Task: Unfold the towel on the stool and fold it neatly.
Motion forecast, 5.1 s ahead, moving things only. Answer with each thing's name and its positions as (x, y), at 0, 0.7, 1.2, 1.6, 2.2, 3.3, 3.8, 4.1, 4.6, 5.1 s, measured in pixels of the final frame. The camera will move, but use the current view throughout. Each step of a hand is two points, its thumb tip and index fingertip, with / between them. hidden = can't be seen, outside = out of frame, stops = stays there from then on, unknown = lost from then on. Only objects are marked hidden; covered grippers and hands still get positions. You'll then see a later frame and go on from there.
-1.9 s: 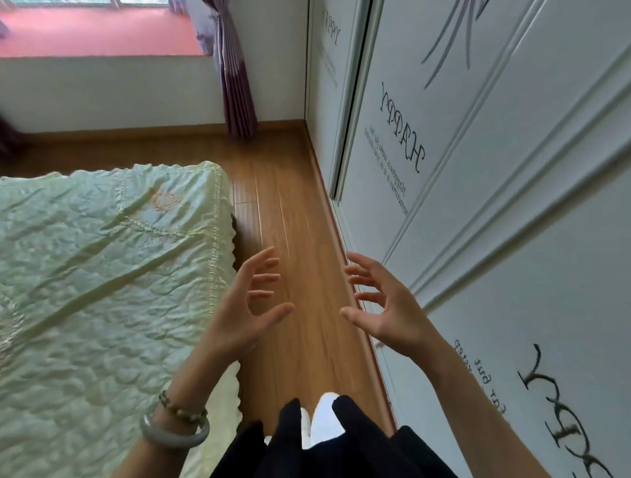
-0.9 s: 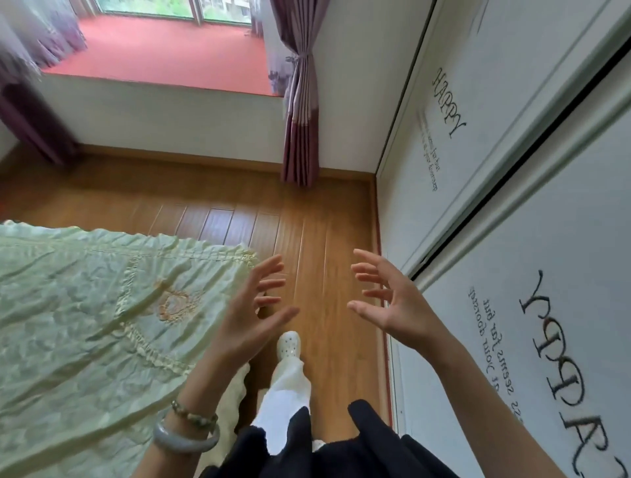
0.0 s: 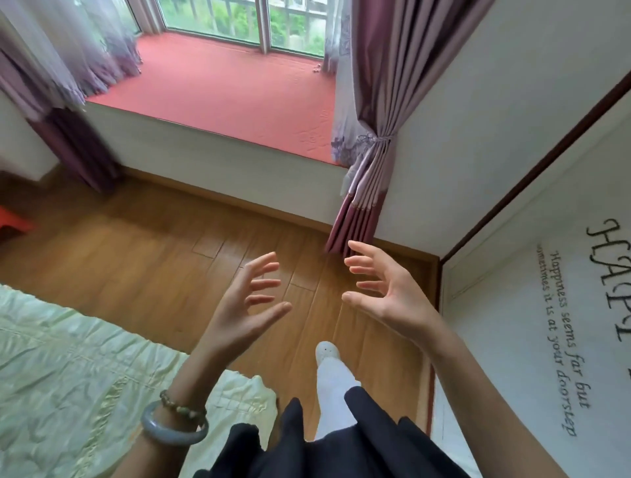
left hand: (294, 307)/(277, 252) (226, 149)/(199, 116) (123, 90)/(88, 67) (50, 62)/(17, 54) outside outside outside outside outside outside
right hand: (339, 292)/(347, 239) (256, 123)/(245, 92) (140, 65)/(122, 39) (73, 50)/(49, 30) outside outside outside outside outside outside

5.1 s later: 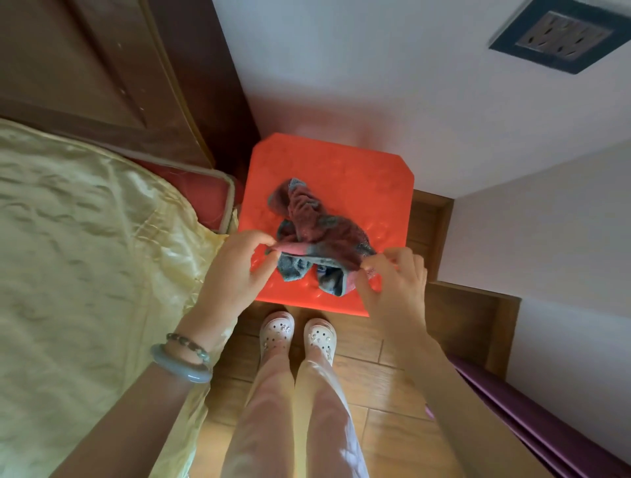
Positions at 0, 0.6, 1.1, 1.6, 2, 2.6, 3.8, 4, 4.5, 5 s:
pink and gray polka-dot towel: (318, 239) (324, 238) (320, 231) (321, 231) (340, 233) hidden hidden hidden hidden hidden
left hand: (276, 251)/(275, 244) (292, 250)/(304, 209) (276, 217)/(283, 198) (276, 239)/(281, 215) (333, 279)/(330, 244) (505, 207)/(346, 220) unknown
right hand: (363, 274)/(365, 270) (403, 233)/(400, 229) (394, 227)/(398, 216) (366, 251)/(362, 248) (419, 232)/(426, 217) unknown

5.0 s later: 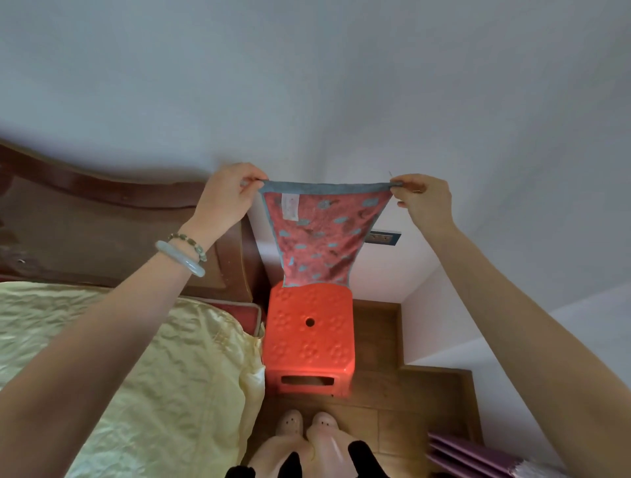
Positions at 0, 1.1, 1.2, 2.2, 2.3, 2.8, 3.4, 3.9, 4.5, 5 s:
pink and gray polka-dot towel: (321, 231) (309, 331) (309, 328) (310, 327) (309, 327) (309, 327) (310, 333) stops
left hand: (256, 181)/(264, 180) (264, 377)/(269, 375) (265, 365)/(270, 363) (277, 305)/(276, 296) (278, 322)/(277, 314) (272, 387)/(275, 369) (271, 373)/(270, 378) (269, 352)/(274, 343) (274, 319)/(270, 310) (327, 367)/(334, 359)
right hand: (394, 190)/(391, 182) (360, 377)/(356, 373) (357, 362)/(354, 360) (344, 302)/(347, 297) (346, 317)/(346, 312) (354, 384)/(349, 368) (356, 376)/(353, 374) (351, 344)/(349, 344) (345, 315)/(349, 311) (341, 326)/(348, 324)

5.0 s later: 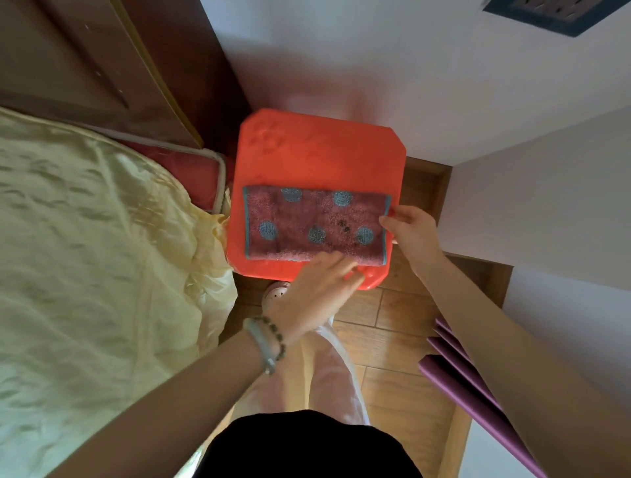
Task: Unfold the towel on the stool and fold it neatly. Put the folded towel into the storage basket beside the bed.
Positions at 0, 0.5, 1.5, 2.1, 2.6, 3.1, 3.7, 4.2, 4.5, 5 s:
pink and gray polka-dot towel: (315, 225) (315, 224) (272, 230) (277, 224) (278, 224) (282, 219) outside hidden hidden hidden
left hand: (342, 291)/(356, 280) (361, 277)/(373, 277) (242, 254)/(240, 249) (254, 220)/(245, 223) (260, 223)/(252, 227) (249, 217)/(251, 218) unknown
right hand: (376, 219)/(388, 211) (375, 213)/(382, 204) (240, 203)/(252, 185) (312, 229)/(324, 217) (297, 230)/(301, 222) (316, 228)/(316, 208) unknown

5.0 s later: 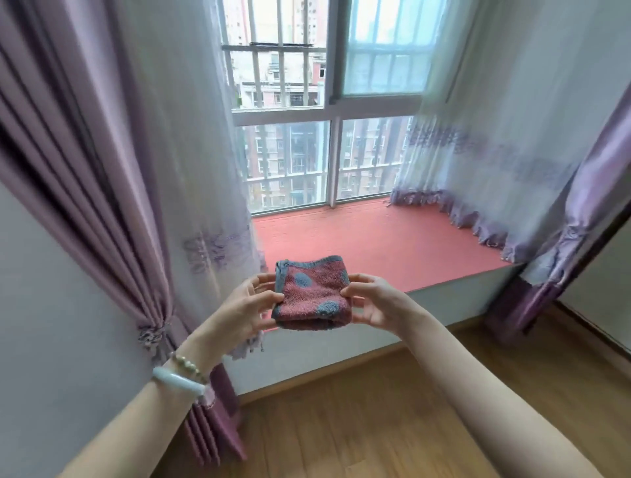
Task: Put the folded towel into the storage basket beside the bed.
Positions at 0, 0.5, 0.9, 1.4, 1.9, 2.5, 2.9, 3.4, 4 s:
pink and gray polka-dot towel: (312, 293) (493, 245) (591, 240) outside outside outside outside hidden hidden
left hand: (284, 299)/(285, 281) (468, 242)/(466, 232) (560, 232)/(568, 224) outside outside outside outside unknown
right hand: (339, 295)/(335, 284) (519, 253)/(521, 242) (619, 250)/(623, 241) outside outside outside outside unknown

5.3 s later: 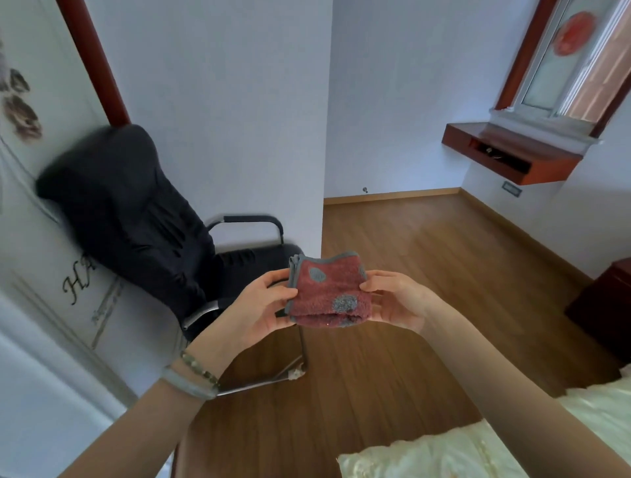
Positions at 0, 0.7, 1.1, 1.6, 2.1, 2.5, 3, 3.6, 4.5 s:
pink and gray polka-dot towel: (328, 290) (376, 186) (434, 182) (502, 160) (549, 148) (579, 145) (628, 141) outside outside
left hand: (297, 291)/(301, 274) (359, 181)/(366, 175) (418, 175)/(425, 172) (485, 156)/(492, 155) (535, 143)/(543, 143) (566, 140)/(574, 140) (616, 137)/(623, 137) outside outside
right hand: (358, 292)/(346, 282) (390, 188)/(390, 189) (448, 189)/(446, 186) (516, 161)/(514, 164) (562, 153)/(562, 150) (590, 148)/(592, 146) outside outside outside

